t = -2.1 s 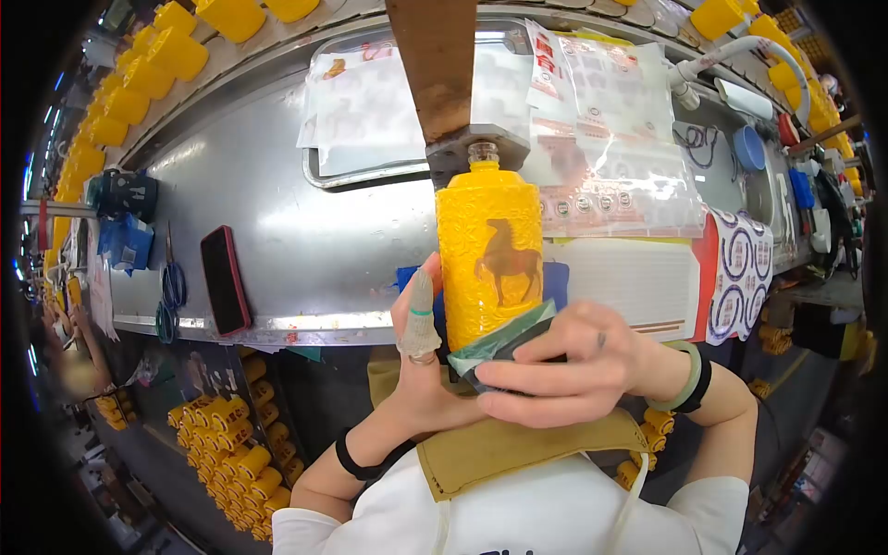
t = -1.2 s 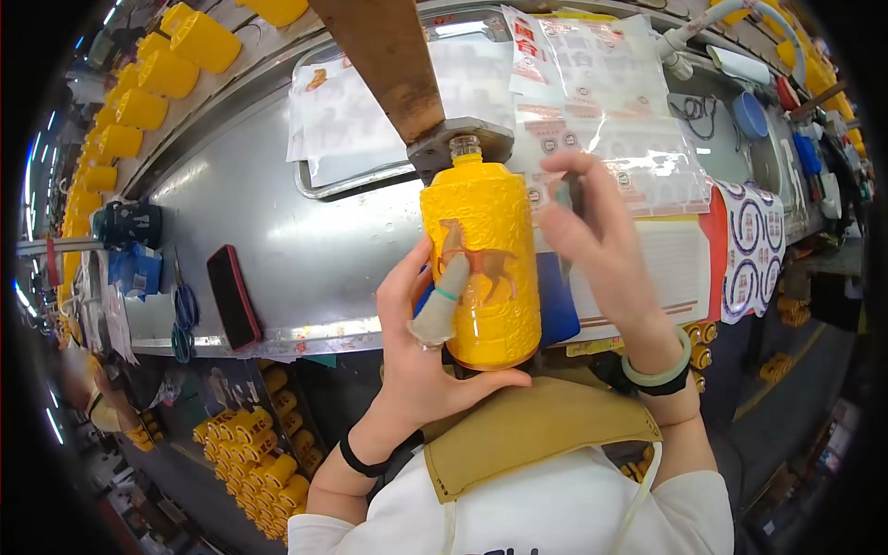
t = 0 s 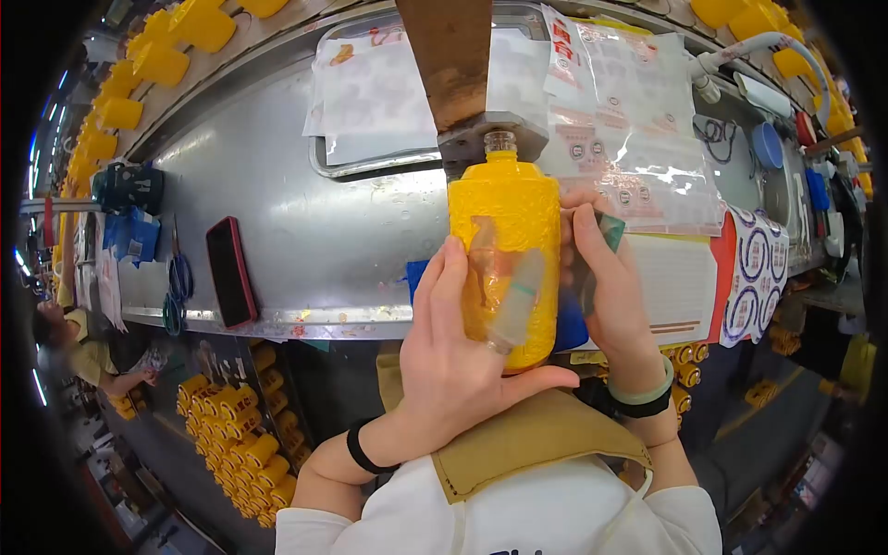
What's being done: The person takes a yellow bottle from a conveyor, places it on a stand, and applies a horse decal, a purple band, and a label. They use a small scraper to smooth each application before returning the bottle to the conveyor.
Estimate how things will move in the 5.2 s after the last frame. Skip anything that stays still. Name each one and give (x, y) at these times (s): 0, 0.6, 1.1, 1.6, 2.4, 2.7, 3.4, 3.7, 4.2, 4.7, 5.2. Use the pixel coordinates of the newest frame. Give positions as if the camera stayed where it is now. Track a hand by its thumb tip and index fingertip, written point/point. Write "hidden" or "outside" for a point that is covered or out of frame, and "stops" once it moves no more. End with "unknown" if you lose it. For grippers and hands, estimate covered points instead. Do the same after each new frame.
yellow bottle with horse decal: (505, 255) (505, 255) (507, 259) (505, 254) (511, 261) (515, 262) (526, 266) (520, 265) (519, 263) (523, 266) (527, 268)
green and black scraper: (602, 241) (599, 243) (588, 197) (509, 348) (611, 230) (677, 261) (739, 288) (754, 296) (772, 305) (762, 324) (751, 343)
left hand: (566, 372)/(522, 272) (549, 376)/(504, 277) (520, 350)/(466, 263) (509, 344)/(448, 259) (536, 351)/(540, 274) (525, 345)/(532, 267) (533, 341)/(503, 243) (532, 340)/(502, 245) (524, 336)/(503, 248) (519, 336)/(504, 243) (534, 341)/(500, 243)
right hand: (583, 210)/(559, 201) (574, 213)/(559, 199) (609, 193)/(593, 111) (526, 392)/(501, 393) (594, 245)/(604, 196) (660, 250)/(665, 239) (781, 307)/(779, 309) (768, 323)/(763, 325) (768, 301)/(772, 289) (763, 332)/(752, 345) (743, 326)/(742, 335)

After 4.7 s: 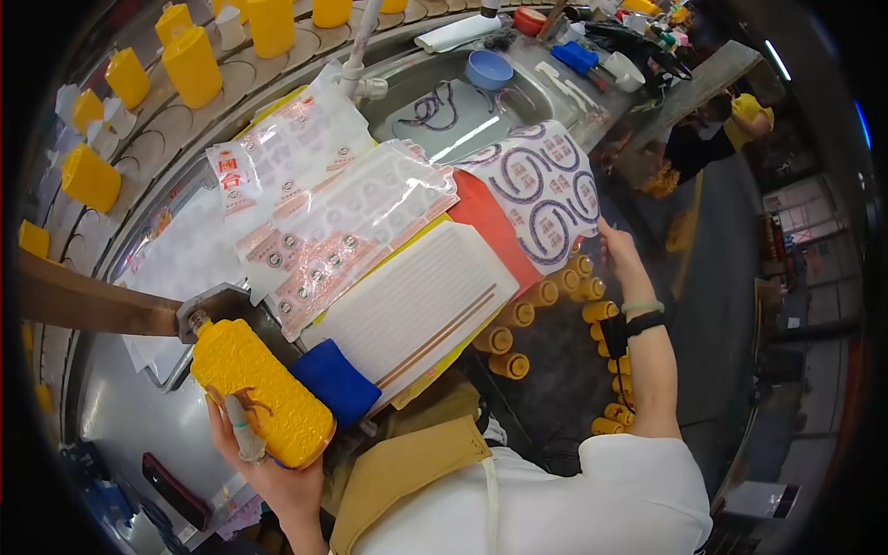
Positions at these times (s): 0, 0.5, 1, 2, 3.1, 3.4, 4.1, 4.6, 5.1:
green and black scraper: (581, 218) (584, 242) (582, 252) (469, 146) (615, 192) (603, 223) (569, 242) (307, 433) (322, 404)
purple band decal: hidden hidden hidden (433, 128) (523, 168) stops
small red text decal: hidden hidden hidden hidden hidden hidden hidden (269, 443) (286, 430)
left hand: (314, 428)/(223, 393) (322, 426)/(220, 395) (324, 427)/(215, 397) (319, 428)/(219, 395) (321, 429)/(221, 396) (319, 429)/(220, 396) (323, 438)/(215, 397) (319, 437)/(224, 398) (279, 442)/(220, 397)
right hand: (597, 218)/(597, 236) (559, 239)/(571, 244) (568, 250)/(568, 265) (448, 127)/(449, 132) (605, 165)/(598, 158) (577, 197)/(568, 202) (545, 240)/(557, 239) (284, 447)/(283, 438) (293, 422)/(300, 406)

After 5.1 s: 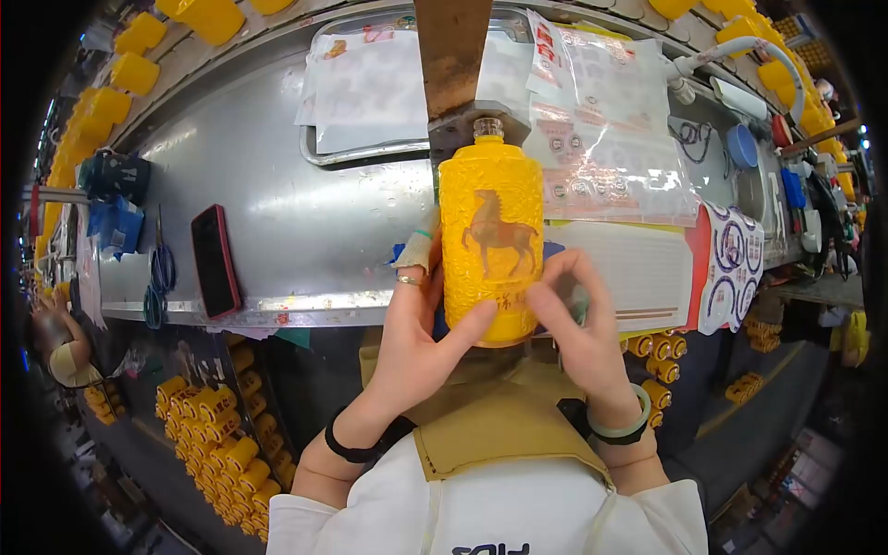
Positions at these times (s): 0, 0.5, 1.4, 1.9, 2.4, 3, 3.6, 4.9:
green and black scraper: (576, 302) (570, 297) (569, 294) (568, 293) (578, 270) (534, 275) (558, 336) (592, 271)
right hand: (523, 297)/(541, 288) (520, 302)/(542, 289) (516, 300)/(543, 291) (516, 300)/(543, 290) (577, 274)/(578, 229) (546, 293)/(531, 265) (562, 319)/(569, 298) (594, 273)/(612, 231)

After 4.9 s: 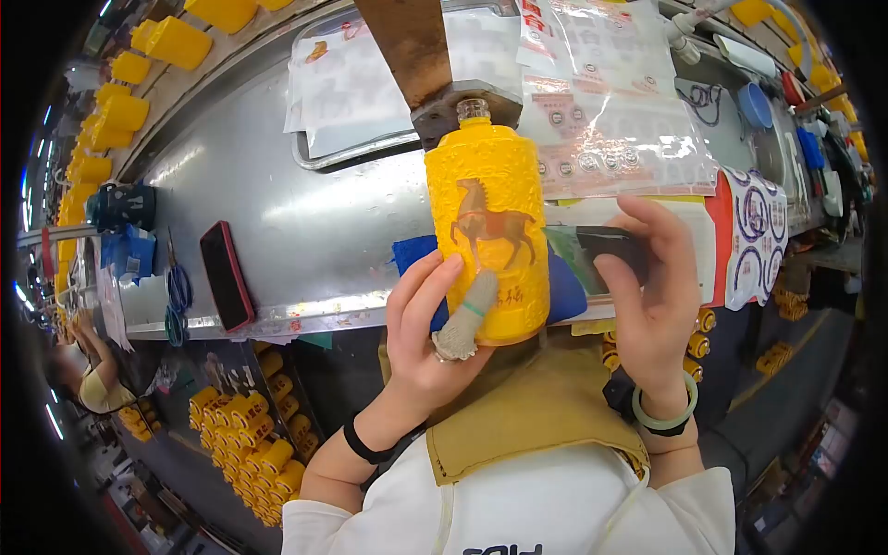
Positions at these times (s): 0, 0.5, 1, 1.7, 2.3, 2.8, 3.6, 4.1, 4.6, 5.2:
green and black scraper: (599, 257) (597, 241) (592, 218) (599, 173) (547, 29) (678, 220) (755, 144) (772, 124) (736, 84) (691, 120)
purple band decal: (755, 211) (755, 211) (755, 211) (755, 211) (755, 211) (755, 211) (753, 211) (753, 110) (706, 85) (627, 83)
small red text decal: (505, 296) (499, 299) hidden hidden (503, 295) (504, 302) (487, 296) (490, 296) (500, 296) hidden
left hand: (497, 314)/(488, 282) (511, 312)/(454, 260) (501, 311)/(508, 274) (496, 317)/(497, 286) (523, 332)/(423, 215) (454, 223)/(419, 152) (407, 201)/(415, 164) (409, 203)/(411, 162) (432, 199)/(418, 154) (488, 197)/(455, 146)
right hand: (603, 259)/(618, 210) (603, 242)/(622, 204) (605, 228)/(612, 199) (605, 176)/(599, 138) (575, 51)/outside (620, 231)/(661, 204) (763, 228)/(766, 216) (758, 116)/(755, 114) (711, 69)/(702, 80) (671, 43)/(640, 63)

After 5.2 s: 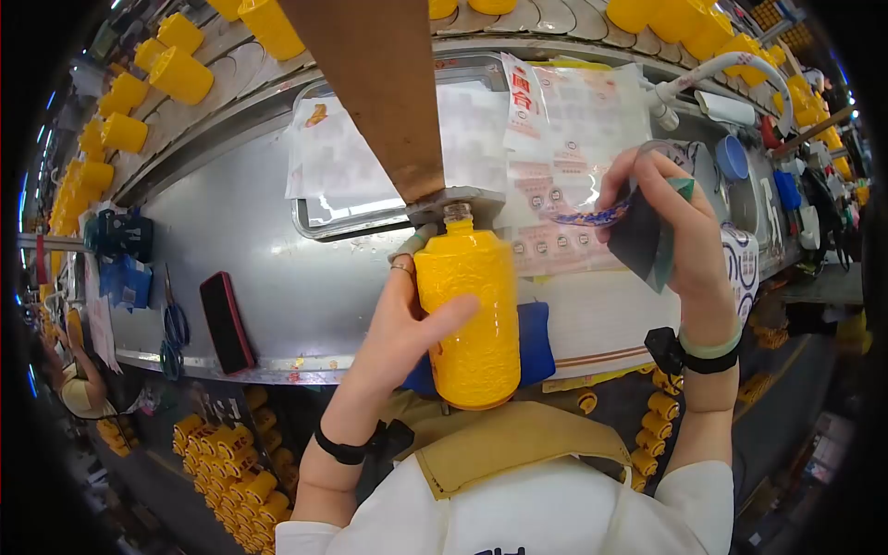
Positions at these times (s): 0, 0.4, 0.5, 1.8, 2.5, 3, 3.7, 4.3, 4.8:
green and black scraper: (649, 233) (661, 245) (651, 245) (555, 201) (556, 199) (556, 209) (585, 224) (546, 277) (561, 265)
purple band decal: (594, 215) (609, 229) (599, 232) (492, 229) (502, 225) (497, 232) (483, 244) (467, 237) (464, 243)
left hand: (472, 299)/(445, 240) (464, 291)/(450, 238) (459, 289)/(453, 233) (490, 300)/(413, 235) (497, 302)/(458, 240) (490, 295)/(443, 230) (485, 296)/(445, 240) (516, 322)/(466, 246) (471, 331)/(422, 249)
right hand: (642, 160)/(612, 179) (653, 169)/(624, 202) (642, 172)/(613, 210) (520, 142)/(509, 178) (513, 145)/(507, 181) (522, 151)/(505, 184) (566, 173)/(554, 181) (498, 261)/(489, 241) (515, 251)/(510, 236)

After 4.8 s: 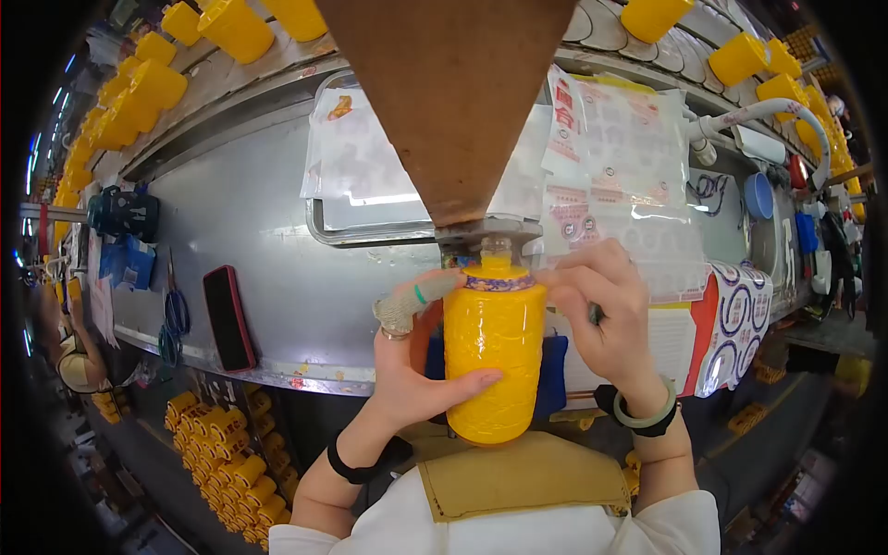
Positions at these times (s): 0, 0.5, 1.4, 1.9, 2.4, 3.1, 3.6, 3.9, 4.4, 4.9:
green and black scraper: (595, 314) (597, 323) (586, 296) (592, 261) (631, 291) (610, 279) (618, 287) (620, 259) (601, 308) (582, 333)
purple band decal: (499, 283) (502, 285) (497, 281) (519, 270) (521, 275) (532, 269) (535, 272) (517, 279) (511, 279) (503, 283)
left hand: (494, 373)/(451, 282) (513, 369)/(479, 282) (516, 369)/(471, 283) (522, 359)/(490, 292) (521, 359)/(486, 289) (521, 360)/(497, 292) (519, 360)/(495, 290) (520, 360)/(476, 286) (507, 360)/(463, 282) (515, 358)/(481, 289)
right hand: (550, 293)/(546, 276) (548, 301)/(534, 285) (553, 273)/(528, 249) (550, 275)/(539, 260) (584, 298)/(543, 264) (562, 282)/(549, 256) (567, 265)/(566, 270) (579, 232)/(583, 216) (551, 299)/(548, 282) (527, 317)/(519, 287)

